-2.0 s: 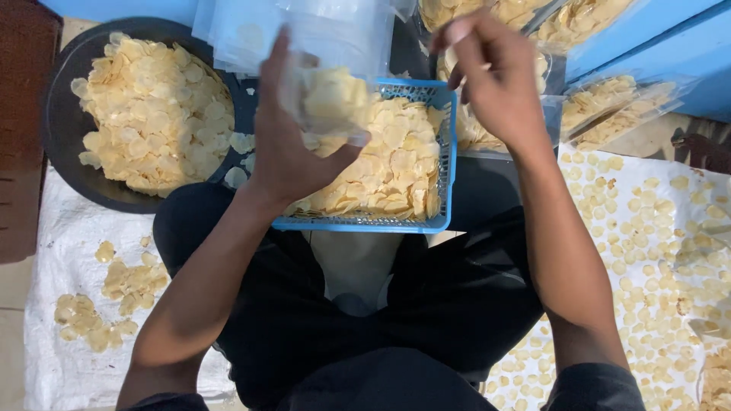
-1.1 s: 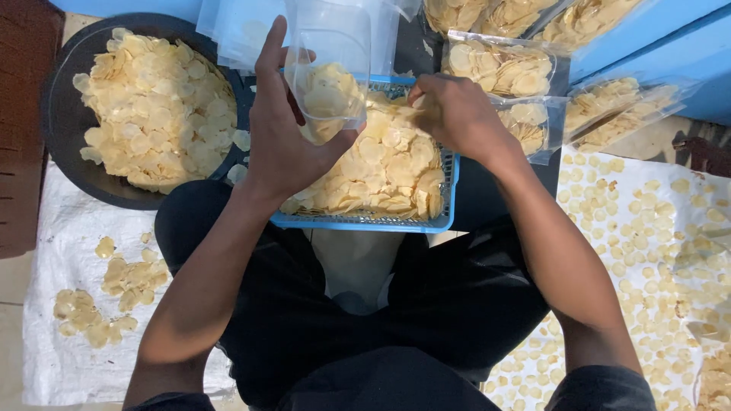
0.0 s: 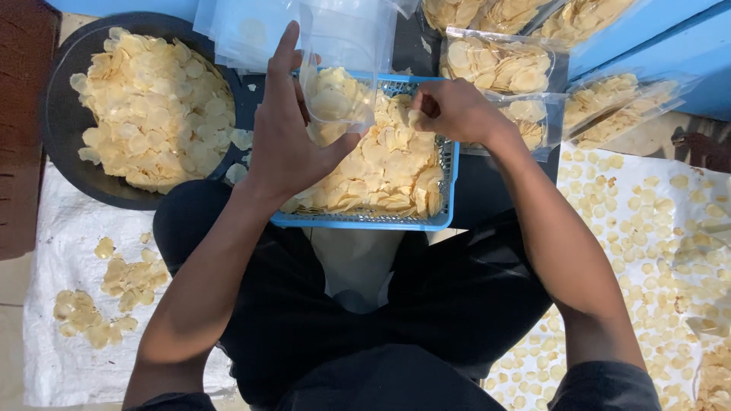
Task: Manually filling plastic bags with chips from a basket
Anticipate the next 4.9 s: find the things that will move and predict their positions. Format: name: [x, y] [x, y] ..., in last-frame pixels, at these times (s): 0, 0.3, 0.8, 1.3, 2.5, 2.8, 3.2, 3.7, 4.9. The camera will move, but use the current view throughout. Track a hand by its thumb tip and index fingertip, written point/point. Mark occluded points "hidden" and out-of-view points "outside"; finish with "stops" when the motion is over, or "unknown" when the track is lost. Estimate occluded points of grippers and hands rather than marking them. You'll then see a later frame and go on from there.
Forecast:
clear plastic bag: [338, 91] [340, 90] [342, 88] [339, 89] [364, 100] [354, 94] [342, 84] stops
left hand: [364, 127]/[291, 37] [366, 129]/[298, 38] [363, 127]/[296, 39] [360, 125]/[290, 41] [376, 151]/[327, 44] [367, 138]/[311, 44] [363, 127]/[293, 45] [365, 127]/[296, 40] [359, 126]/[296, 37]
right hand: [415, 122]/[419, 117] [390, 162]/[374, 146] [385, 175]/[366, 148] [387, 168]/[373, 159] [439, 32]/[427, 33] [415, 124]/[405, 119] [398, 147]/[402, 135] [397, 128]/[396, 120] [368, 135]/[378, 128]

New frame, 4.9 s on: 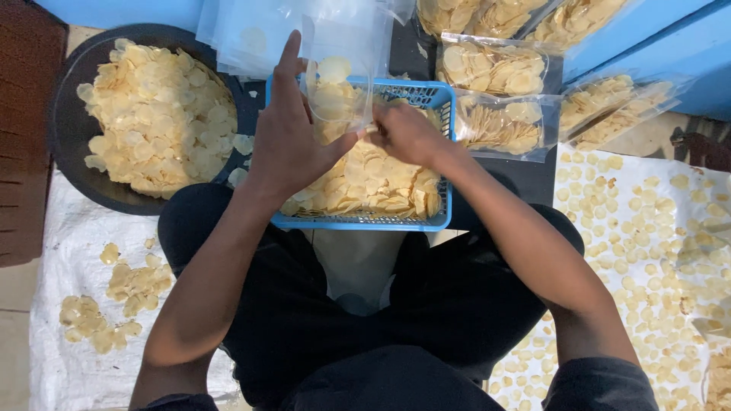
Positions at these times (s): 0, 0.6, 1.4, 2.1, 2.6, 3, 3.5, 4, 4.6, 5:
clear plastic bag: [340, 85] [363, 105] [337, 93] [284, 59] [277, 58] [300, 63] [332, 89] [310, 95] [316, 102] [353, 108]
small stack of pale chips: [372, 132] [433, 41] hidden hidden hidden hidden hidden hidden hidden hidden
small stack of pale chips: hidden hidden hidden hidden hidden hidden [406, 111] [415, 111] [406, 113] [428, 65]
left hand: [356, 127]/[293, 42] [372, 158]/[325, 50] [354, 129]/[283, 46] [323, 91]/[217, 30] [320, 84]/[203, 18] [339, 104]/[232, 20] [361, 141]/[296, 40] [344, 138]/[280, 56] [342, 146]/[296, 73] [365, 161]/[323, 68]
right hand: [366, 137]/[376, 130] [426, 52]/[434, 51] [413, 118]/[407, 107] [336, 210]/[296, 167] [372, 154]/[331, 141] [381, 139]/[377, 108] [399, 112]/[408, 93] [418, 110]/[416, 107] [404, 120]/[403, 111] [424, 69]/[421, 44]

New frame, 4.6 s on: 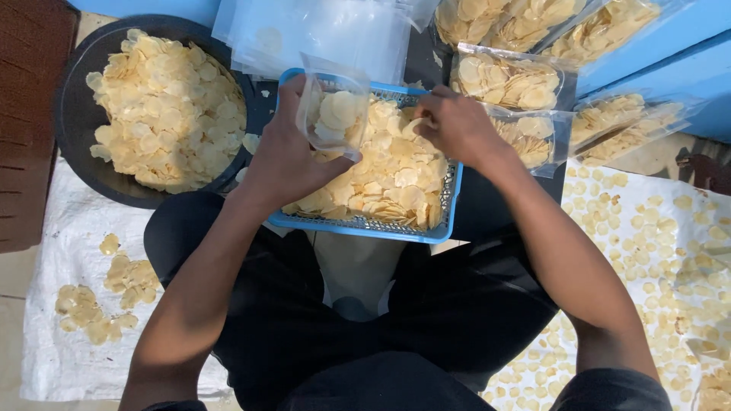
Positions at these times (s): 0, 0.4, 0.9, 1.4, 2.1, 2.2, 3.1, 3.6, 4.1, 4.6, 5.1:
clear plastic bag: [335, 110] [371, 117] [376, 117] [361, 108] [362, 110] [362, 109] [359, 117] [352, 120] [363, 115] [353, 99] [354, 103]
small stack of pale chips: [420, 123] [449, 79] [370, 115] hidden hidden hidden hidden hidden hidden hidden hidden
small stack of pale chips: hidden hidden hidden hidden [406, 126] [404, 130] [362, 116] [357, 131] [361, 114] hidden hidden
left hand: [357, 155]/[316, 80] [379, 171]/[343, 76] [380, 173]/[342, 73] [371, 158]/[325, 61] [376, 159]/[329, 59] [373, 161]/[328, 62] [375, 165]/[335, 66] [372, 167]/[334, 69] [372, 163]/[326, 61] [370, 144]/[317, 53] [371, 147]/[321, 59]
right hand: [418, 129]/[418, 121] [446, 83]/[444, 58] [425, 83]/[416, 77] [414, 149]/[406, 138] [406, 137]/[401, 113] [405, 137]/[402, 120] [377, 104]/[372, 106] [367, 135]/[356, 120] [428, 70]/[395, 80] [407, 159]/[401, 148] [426, 135]/[427, 126]

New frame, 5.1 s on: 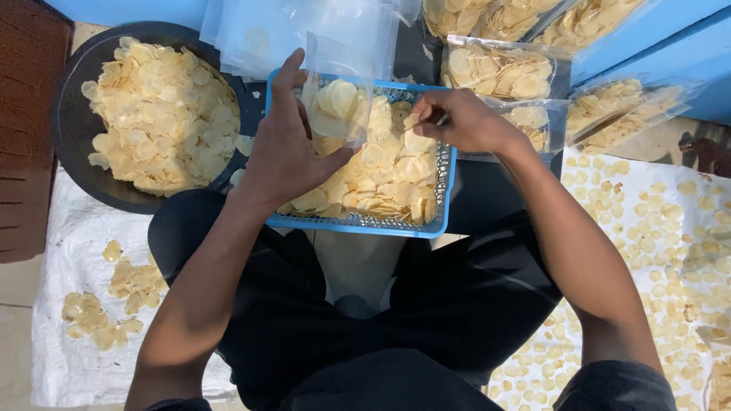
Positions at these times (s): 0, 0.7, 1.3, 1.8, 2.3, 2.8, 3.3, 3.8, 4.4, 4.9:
small stack of pale chips: [413, 121] [420, 113] [421, 131] [421, 130] [397, 94] [343, 111] hidden hidden hidden hidden
small stack of pale chips: hidden hidden hidden hidden hidden hidden hidden [407, 124] [386, 155] [385, 157]
left hand: [357, 144]/[300, 57] [355, 146]/[297, 58] [355, 148]/[297, 57] [353, 152]/[296, 60] [359, 158]/[304, 59] stops
right hand: [415, 130]/[416, 121] [420, 113]/[421, 116] [426, 145]/[428, 146] [430, 145]/[424, 128] [398, 98]/[410, 70] [436, 10]/[424, 16] [409, 177]/[415, 172] [407, 128]/[414, 128] [391, 166]/[379, 140] [392, 165]/[388, 153]

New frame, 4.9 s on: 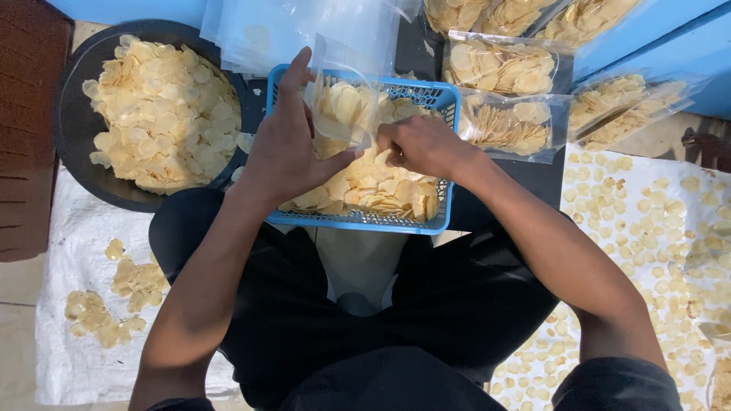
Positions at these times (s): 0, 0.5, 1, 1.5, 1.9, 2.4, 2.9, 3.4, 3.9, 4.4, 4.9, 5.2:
small stack of pale chips: [386, 154] [403, 49] [347, 105] hidden hidden hidden hidden hidden hidden hidden hidden hidden
small stack of pale chips: hidden hidden hidden hidden hidden [415, 129] [405, 142] [419, 136] [419, 112] [407, 59] [342, 97] [346, 106]
right hand: [393, 162]/[389, 150] [417, 53]/[411, 23] [408, 40]/[398, 57] [419, 171]/[404, 126] [417, 123]/[410, 118] [411, 131]/[407, 124] [404, 150]/[399, 138] [416, 135]/[416, 131] [416, 109]/[417, 102] [393, 55]/[402, 25] [351, 76]/[350, 61] [357, 81]/[356, 82]

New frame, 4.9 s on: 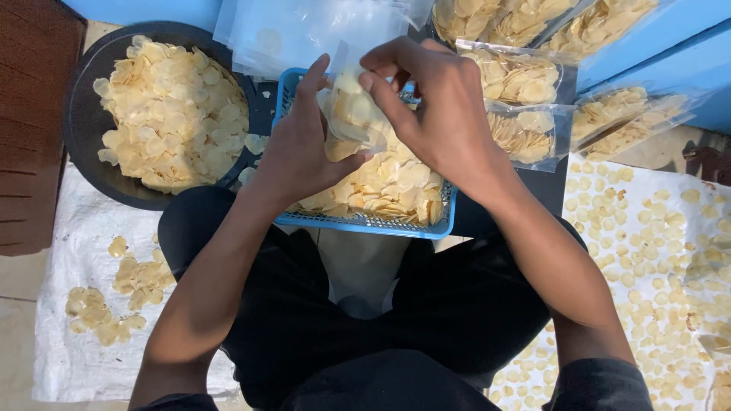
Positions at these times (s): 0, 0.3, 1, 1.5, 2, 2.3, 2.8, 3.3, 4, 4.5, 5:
small stack of pale chips: hidden hidden hidden [421, 135] [412, 133] [405, 135] [399, 138] [442, 67] [344, 103] [346, 120] [351, 113]
right hand: [366, 78]/[365, 64] [371, 84]/[369, 85] [392, 164]/[387, 152] [426, 137]/[415, 126] [413, 137]/[410, 129] [406, 146]/[397, 119] [403, 151]/[400, 133] [437, 56]/[435, 48] [348, 95]/[357, 79] [349, 105]/[334, 105] [351, 85]/[351, 84]

